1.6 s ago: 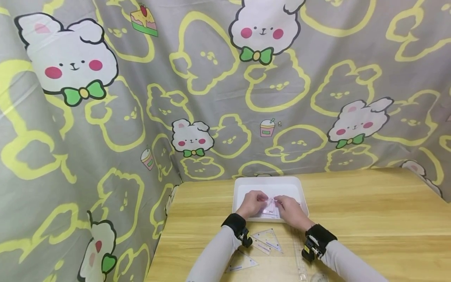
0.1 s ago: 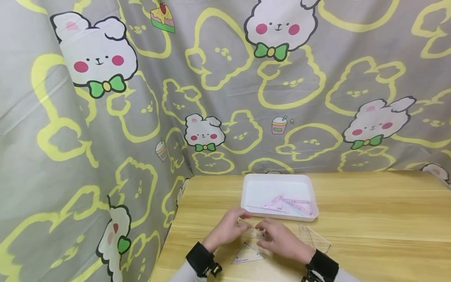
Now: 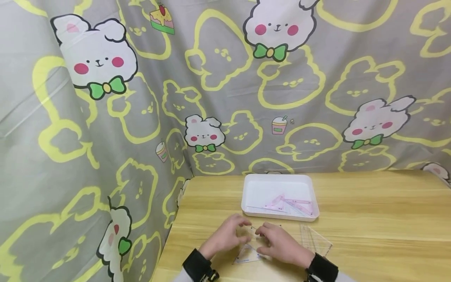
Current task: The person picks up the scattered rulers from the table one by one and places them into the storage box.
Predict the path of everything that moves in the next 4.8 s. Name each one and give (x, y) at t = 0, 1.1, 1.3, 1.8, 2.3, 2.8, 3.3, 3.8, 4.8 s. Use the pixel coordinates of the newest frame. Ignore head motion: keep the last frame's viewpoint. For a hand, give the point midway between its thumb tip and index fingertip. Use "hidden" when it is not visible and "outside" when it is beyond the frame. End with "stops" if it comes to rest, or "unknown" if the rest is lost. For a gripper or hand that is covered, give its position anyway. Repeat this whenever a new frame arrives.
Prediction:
clear blue-marked set square: (248, 255) (246, 253) (247, 253) (252, 246) (255, 238) (259, 231) (259, 209) (263, 196) (268, 196)
left hand: (256, 233) (253, 259) (253, 258) (258, 244) (260, 231) (265, 223) (264, 203) (266, 190) (268, 192)
right hand: (260, 244) (258, 262) (259, 262) (261, 254) (269, 237) (274, 227) (275, 206) (278, 191) (283, 192)

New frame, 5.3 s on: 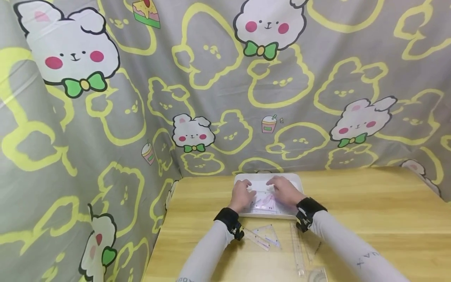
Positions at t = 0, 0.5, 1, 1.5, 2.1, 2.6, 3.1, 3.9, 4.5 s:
short clear straight ruler: (256, 240) (256, 240) (256, 240) (255, 242) (257, 244) (256, 239) (256, 227) (248, 219) (244, 205)
left hand: (258, 190) (254, 205) (254, 238) (252, 246) (253, 244) (252, 243) (253, 231) (256, 214) (252, 198)
right hand: (275, 188) (274, 203) (263, 237) (264, 249) (265, 247) (268, 240) (269, 217) (259, 215) (255, 201)

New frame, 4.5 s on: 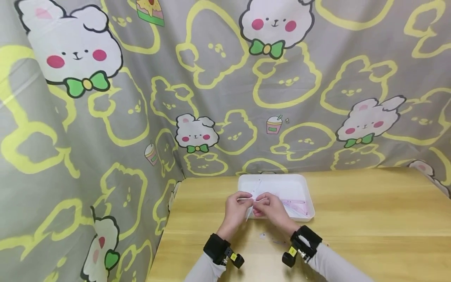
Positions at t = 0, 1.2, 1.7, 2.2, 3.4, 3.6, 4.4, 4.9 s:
short clear straight ruler: (250, 208) (244, 191) (244, 193) (243, 198) stops
long clear straight ruler: hidden hidden hidden hidden (317, 259) (313, 255) (316, 250) (320, 247)
left hand: (257, 200) (249, 190) (249, 198) (246, 196) (308, 251) (309, 255) (304, 253) (306, 257)
right hand: (259, 203) (252, 196) (252, 198) (254, 197) (312, 240) (310, 242) (311, 252) (311, 247)

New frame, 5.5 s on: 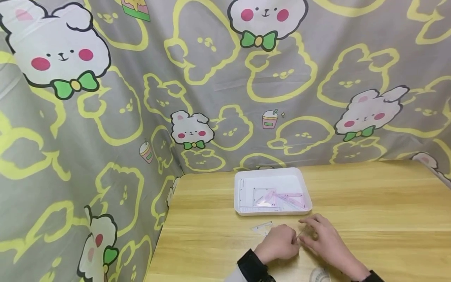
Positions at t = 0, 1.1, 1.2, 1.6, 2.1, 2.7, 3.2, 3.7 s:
long clear straight ruler: (300, 243) (257, 218) (256, 215) (251, 205) (250, 195) stops
left hand: (297, 248) (263, 204) (260, 201) (255, 196) (256, 193) (252, 191) (251, 190) (257, 199)
right hand: (304, 230) (268, 210) (265, 207) (261, 198) (260, 194) (258, 192) (259, 192) (264, 201)

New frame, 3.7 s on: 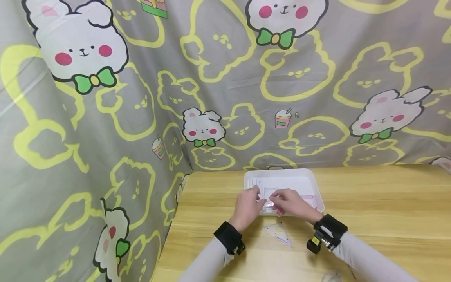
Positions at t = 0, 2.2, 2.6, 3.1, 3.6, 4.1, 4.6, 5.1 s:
clear protractor: hidden outside (344, 281) (341, 276) (338, 271) (320, 237) (306, 206) (303, 194)
left hand: (268, 199) outside outside outside (341, 279) (316, 234) (302, 207) (299, 192)
right hand: (275, 201) outside unknown

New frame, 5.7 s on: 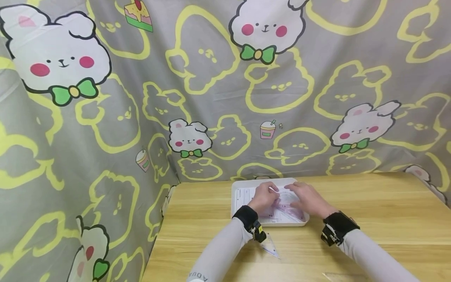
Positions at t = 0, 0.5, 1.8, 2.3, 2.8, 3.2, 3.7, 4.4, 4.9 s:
left hand: (284, 195) (284, 195) (278, 198) (272, 222) (271, 248) (270, 250) (271, 253) (274, 257) (274, 252)
right hand: (293, 196) (296, 195) (304, 194) (296, 218) (283, 241) (279, 252) stops

